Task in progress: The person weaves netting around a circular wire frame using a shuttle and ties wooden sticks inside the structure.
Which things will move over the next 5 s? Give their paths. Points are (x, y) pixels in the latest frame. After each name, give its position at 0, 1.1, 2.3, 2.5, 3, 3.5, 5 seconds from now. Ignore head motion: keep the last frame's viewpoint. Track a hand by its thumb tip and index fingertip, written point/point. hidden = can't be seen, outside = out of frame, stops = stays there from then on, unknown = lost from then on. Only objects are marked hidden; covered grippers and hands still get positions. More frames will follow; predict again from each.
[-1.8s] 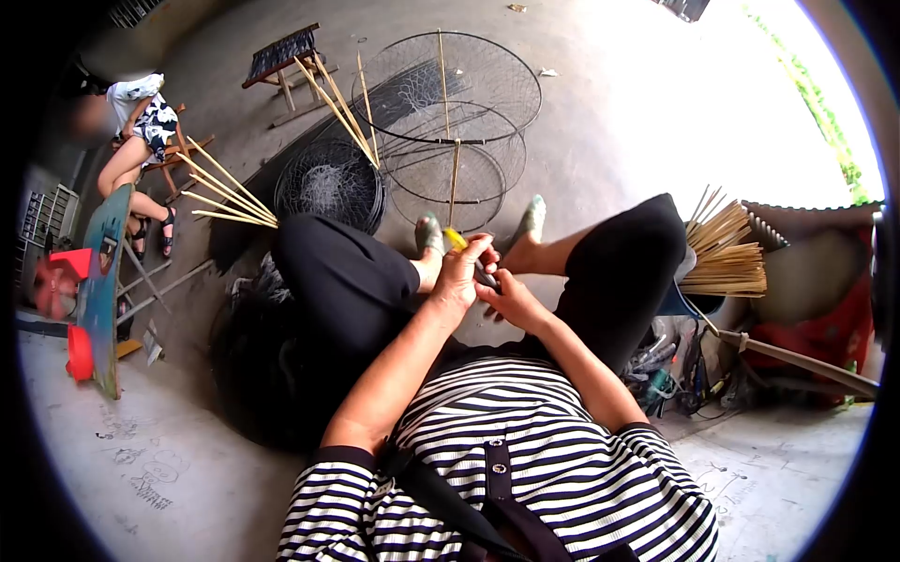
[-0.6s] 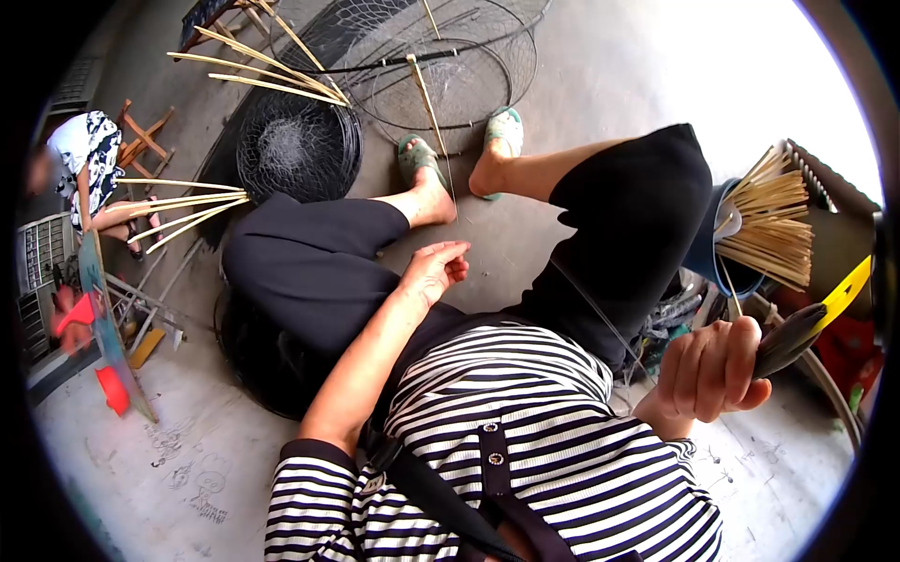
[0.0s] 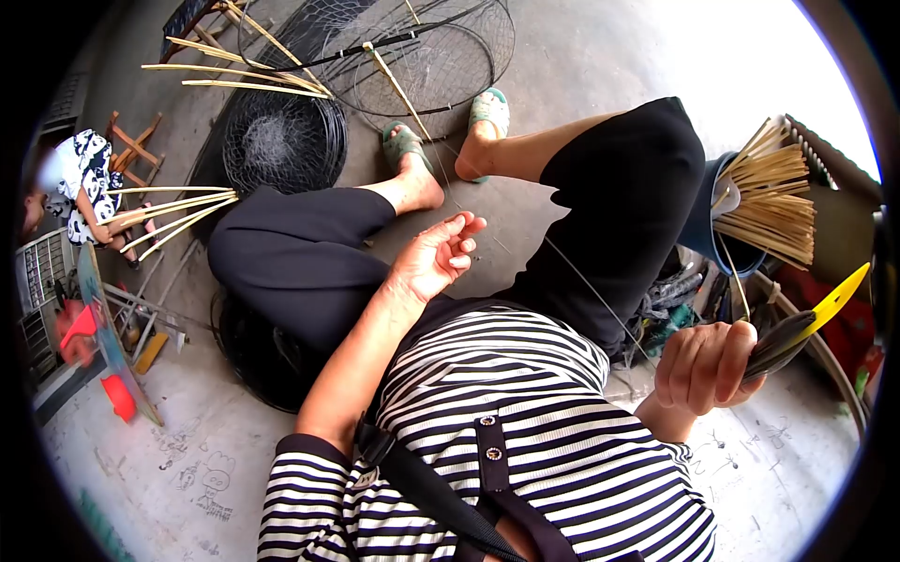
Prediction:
yellow netting shuttle with twine: (790, 334) (731, 203) (405, 200) (733, 412) (622, 196) (445, 138) (667, 191)
left hand: (458, 220)/(467, 219) (442, 166)/(447, 165) (420, 158)/(423, 159) (415, 172)/(419, 170) (421, 179)/(429, 178) (419, 173)/(429, 171) (442, 185)/(448, 187)
right hand: (775, 373)/(723, 391) (723, 266)/(721, 232) (422, 192)/(407, 178) (685, 437)/(659, 430) (645, 227)/(644, 204) (424, 153)/(426, 137) (649, 206)/(658, 177)

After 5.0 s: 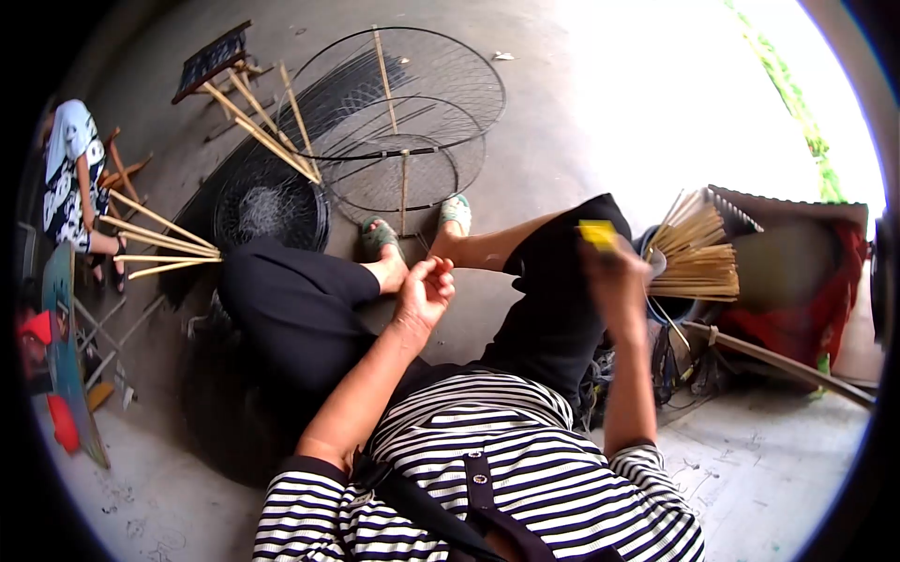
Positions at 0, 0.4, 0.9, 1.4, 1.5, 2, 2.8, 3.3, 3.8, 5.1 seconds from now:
yellow netting shuttle with twine: (602, 242) (410, 235) (395, 234) (396, 219) (397, 217) (405, 227) (403, 213) (399, 217) (389, 262) (368, 323)
wire hoop net trap with wooden struts: (397, 129) (397, 129) (397, 129) (397, 129) (397, 129) (399, 125) (393, 111) stops
left hand: (433, 261)/(437, 262) (416, 266)/(419, 262) (418, 242)/(408, 225) (395, 215)/(386, 219) (398, 211)/(390, 219) (403, 225)/(403, 226) (399, 218)/(391, 215) (401, 228)/(391, 217) (379, 229)/(378, 225) (363, 273)/(367, 277)
right hand: (591, 253)/(595, 235) (417, 251)/(425, 245) (403, 231)/(405, 228) (402, 224)/(407, 224) (401, 224)/(406, 223) (414, 239)/(418, 233) (403, 219)/(411, 214) (403, 225)/(410, 218) (544, 261)/(549, 231) (494, 275)/(487, 278)

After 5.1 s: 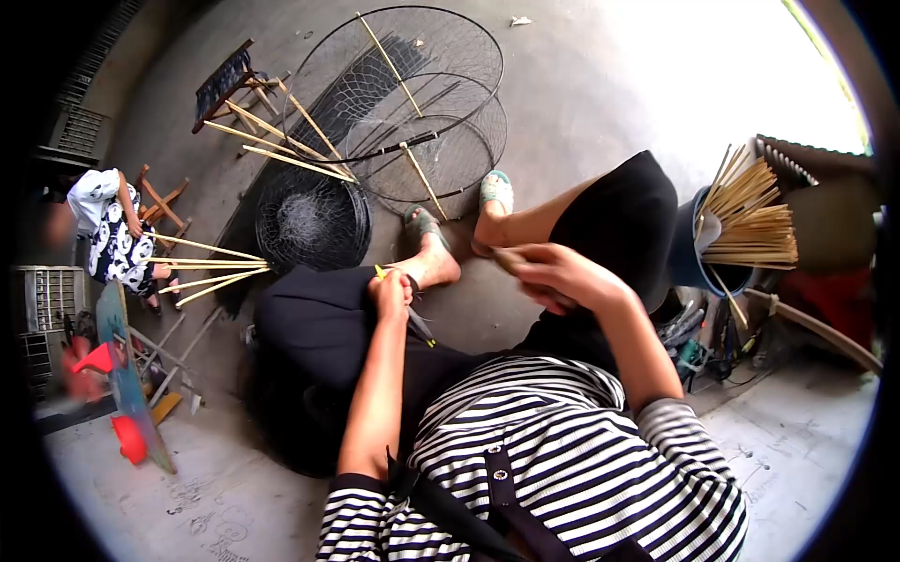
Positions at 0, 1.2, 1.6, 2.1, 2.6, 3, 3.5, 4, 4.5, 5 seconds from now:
yellow netting shuttle with twine: (412, 318) (698, 239) (715, 102) (748, 104) (798, 182) (768, 137) (398, 156) (637, 71) (683, 137) (597, 153)
wire hoop net trap with wooden struts: (399, 107) (399, 107) (399, 107) (399, 107) (399, 107) (399, 107) (399, 107) (502, 92) (428, 113) (455, 202)
left hand: (402, 269)/(406, 272) (185, 306)/(187, 296) (148, 287)/(153, 276) (147, 398)/(147, 394) (163, 457)/(159, 453) (152, 343)/(155, 332) outside (354, 238)/(323, 194) (401, 221)/(399, 200) (487, 291)/(481, 261)
right hand: (522, 268)/(518, 270) (680, 284)/(678, 262) (726, 121)/(692, 112) (751, 113)/(736, 101) (785, 169)/(774, 153) (771, 131)/(745, 117) (428, 133)/(393, 112) (603, 75)/(597, 72) (657, 135)/(655, 126) (585, 182)/(583, 154)

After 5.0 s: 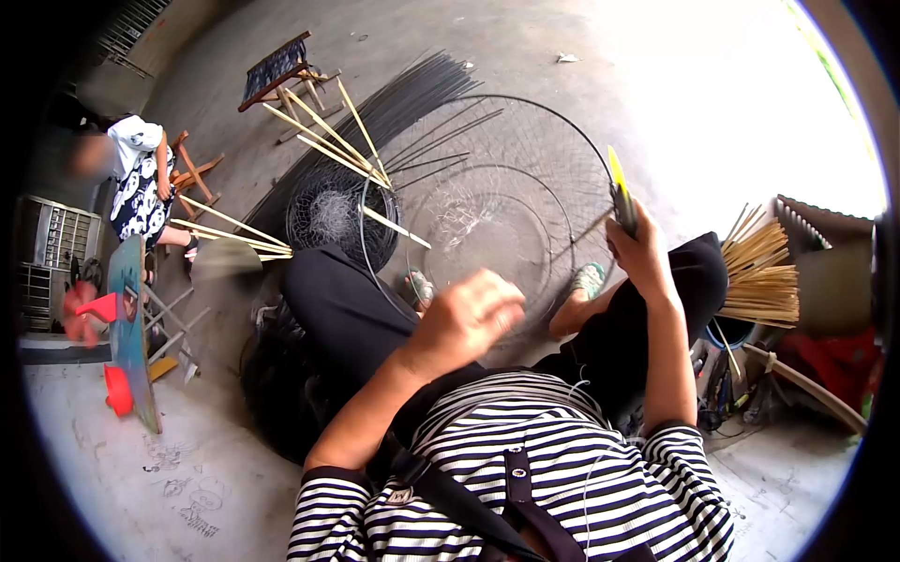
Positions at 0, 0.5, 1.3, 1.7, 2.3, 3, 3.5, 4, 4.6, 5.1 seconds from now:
yellow netting shuttle with twine: (622, 200) (846, 298) (655, 203) (458, 360) (487, 351) (623, 321) (561, 302) (540, 286) (540, 272) (540, 276)
wire hoop net trap with wooden struts: (485, 225) (492, 258) (498, 252) (512, 235) (496, 253) (489, 254) (492, 255) (490, 250) (487, 257) (482, 258)
left hand: (509, 308)/(508, 280) (452, 214)/(457, 212) (403, 184)/(425, 171) (430, 178)/(449, 152) (459, 296)/(472, 299) (477, 240)/(526, 246) (510, 250)/(554, 259) (510, 250)/(536, 249) (471, 260)/(500, 239) (440, 265)/(472, 244)
right hand: (608, 224)/(610, 199) (808, 289)/(809, 268) (614, 210)/(614, 215) (517, 311)/(498, 232) (529, 326)/(517, 303) (584, 341)/(592, 310) (579, 317)/(584, 312) (551, 306)/(546, 270) (576, 293)/(557, 266) (556, 294)/(543, 262)

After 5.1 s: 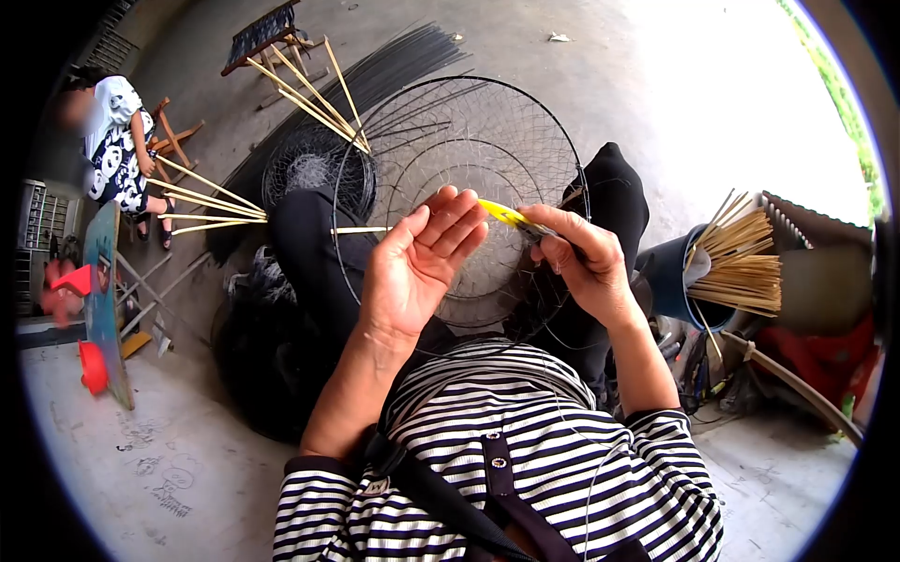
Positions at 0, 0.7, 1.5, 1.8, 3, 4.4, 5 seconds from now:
yellow netting shuttle with twine: (523, 223) (493, 230) (488, 227) (485, 229) (471, 235) hidden (430, 219)
wire hoop net trap with wooden struts: (461, 215) (454, 215) (452, 216) (445, 220) (439, 221) (460, 214) (480, 223)
left hand: (417, 210)/(452, 189) (426, 221)/(458, 185) (407, 218)/(449, 197) (405, 223)/(449, 192) (406, 226)/(455, 189) (450, 189)/(422, 179) (337, 207)/(344, 212)
right hand: (540, 244)/(528, 208) (520, 246)/(507, 217) (509, 239)/(492, 210) (537, 246)/(494, 215) (513, 250)/(480, 222) (432, 210)/(432, 197) (469, 226)/(469, 218)

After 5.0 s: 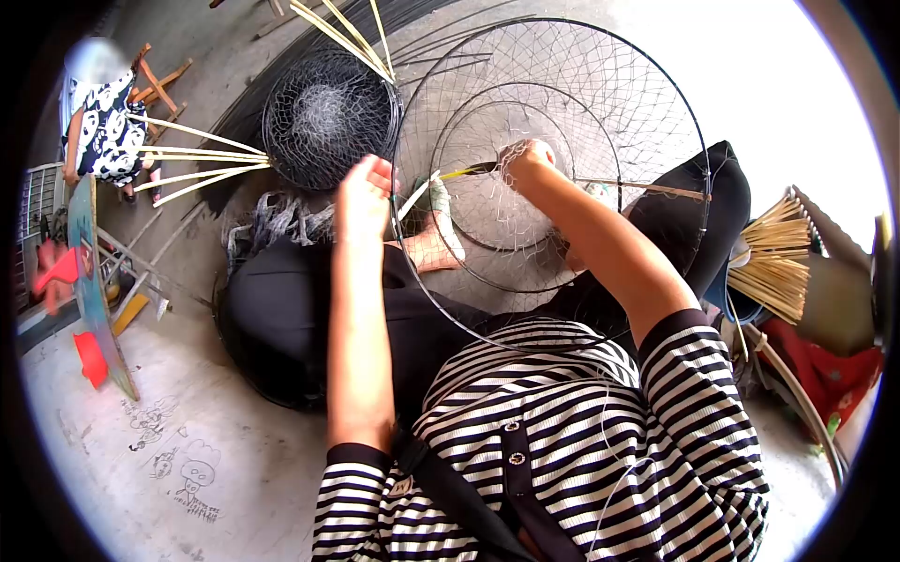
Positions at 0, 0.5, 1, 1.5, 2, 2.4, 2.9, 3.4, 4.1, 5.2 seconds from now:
yellow netting shuttle with twine: (475, 169) (444, 174) (382, 201) (446, 202) (670, 104) (801, 168) (731, 217) (767, 278) (717, 371) (652, 333)
wire hoop net trap with wooden struts: (534, 180) (536, 181) (534, 182) (535, 188) (568, 145) (604, 127) (590, 92) (582, 180) (540, 161) (695, 258)
left hand: (368, 155)/(377, 162) (410, 172)/(421, 173) (383, 200)/(383, 200) (435, 227)/(425, 207) (509, 241)/(524, 249) (460, 77)/(465, 82) (463, 111)/(374, 55) (410, 165)/(423, 94) (541, 172)/(533, 169) (642, 184)/(654, 170)
right hand: (522, 182)/(521, 172) (471, 174)/(476, 172) (467, 170)/(470, 156) (495, 210)/(498, 207) (751, 156)/(741, 135) (812, 207)/(806, 191) (745, 182)/(736, 173) (768, 261)/(767, 231) (714, 387)/(719, 361) (654, 314)/(664, 305)

